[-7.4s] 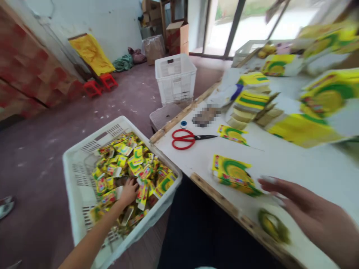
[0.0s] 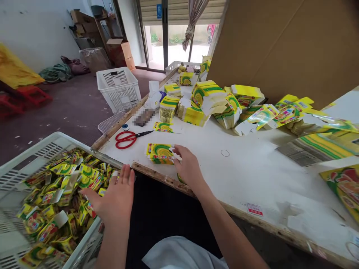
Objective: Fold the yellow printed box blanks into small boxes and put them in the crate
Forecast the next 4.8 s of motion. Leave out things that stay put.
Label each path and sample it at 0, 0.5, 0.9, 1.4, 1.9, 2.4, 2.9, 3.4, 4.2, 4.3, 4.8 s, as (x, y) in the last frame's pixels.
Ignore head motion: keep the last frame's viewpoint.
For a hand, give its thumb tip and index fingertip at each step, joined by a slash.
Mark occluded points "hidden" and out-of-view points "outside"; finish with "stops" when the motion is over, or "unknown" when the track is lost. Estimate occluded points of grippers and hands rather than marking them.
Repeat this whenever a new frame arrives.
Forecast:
yellow printed box blank: (163, 152) (160, 150) (127, 188) (154, 178) (161, 187) (168, 194) (168, 190) (164, 190) hidden hidden hidden
yellow printed box blank: hidden hidden (163, 153) (163, 153) (163, 153) (163, 153) (163, 153) (163, 153) (163, 153) (163, 153) (133, 186)
left hand: (83, 186)/(115, 168) (136, 170)/(144, 169) (111, 181)/(132, 175) (135, 175)/(134, 173) (169, 200)/(160, 174) (172, 204)/(167, 176) (174, 204)/(173, 179) (164, 204)/(164, 181) (122, 172)/(135, 170) (134, 173)/(139, 171) (119, 180)/(134, 173)
right hand: (175, 160)/(170, 148) (173, 162)/(169, 148) (143, 214)/(144, 189) (174, 182)/(163, 177) (173, 188)/(182, 162) (179, 185)/(159, 181) (167, 197)/(161, 172) (177, 194)/(163, 186) (177, 160)/(171, 148) (177, 160)/(170, 150) (152, 207)/(151, 182)

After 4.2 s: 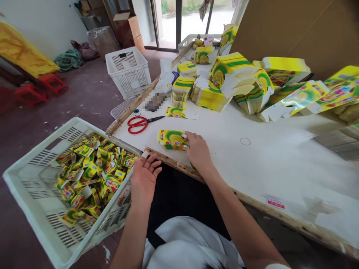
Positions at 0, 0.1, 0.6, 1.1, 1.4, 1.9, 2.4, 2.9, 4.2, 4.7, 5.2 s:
yellow printed box blank: (174, 138) (174, 138) (146, 168) (164, 166) (165, 171) (187, 171) (182, 177) (176, 175) hidden hidden hidden
yellow printed box blank: hidden hidden (174, 139) (174, 139) (174, 139) (174, 139) (174, 139) (174, 139) (166, 146) (145, 171) (155, 174)
left hand: (135, 155)/(146, 154) (146, 157)/(151, 155) (132, 163)/(147, 156) (157, 164)/(158, 160) (170, 184)/(148, 152) (186, 189)/(179, 159) (182, 191)/(184, 168) (177, 185)/(174, 167) (154, 163)/(157, 156) (139, 167)/(156, 158) (158, 175)/(159, 166)
right hand: (189, 146)/(182, 134) (189, 147)/(182, 135) (164, 190)/(163, 166) (178, 170)/(171, 167) (187, 171)/(171, 176) (205, 165)/(176, 155) (177, 179)/(172, 155) (189, 178)/(174, 166) (181, 158)/(181, 142) (164, 180)/(172, 162) (164, 187)/(163, 172)

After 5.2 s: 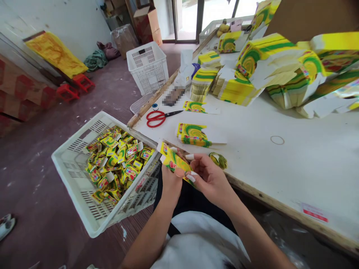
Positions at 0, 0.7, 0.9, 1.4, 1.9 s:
yellow printed box blank: (176, 163) (190, 153) (190, 167) (202, 171) (193, 169)
left hand: (179, 165)/(178, 158) (163, 161)/(156, 143) (200, 184)/(193, 156) (205, 182)/(200, 164) (196, 176)/(192, 156)
right hand: (183, 178)/(182, 164) (214, 157)/(199, 157) (202, 169)/(191, 163) (201, 157)/(223, 138) (197, 169)/(184, 154)

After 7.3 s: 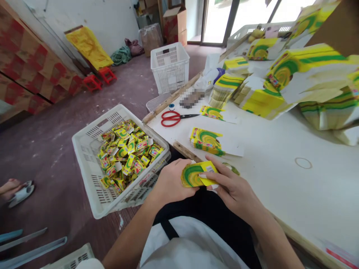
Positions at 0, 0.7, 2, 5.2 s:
yellow printed box blank: (208, 139) (206, 139) (178, 162) hidden
left hand: (197, 187)/(195, 166) (164, 151)/(161, 151) (156, 159)/(185, 145) unknown
right hand: (211, 181)/(198, 175) (218, 149)/(216, 138) (183, 178)/(190, 164) unknown

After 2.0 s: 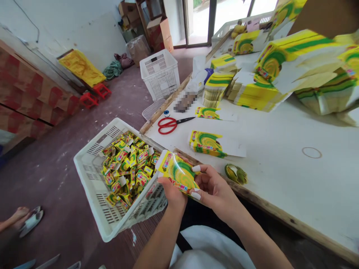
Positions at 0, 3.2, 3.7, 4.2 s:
yellow printed box blank: (179, 173) hidden hidden (218, 209)

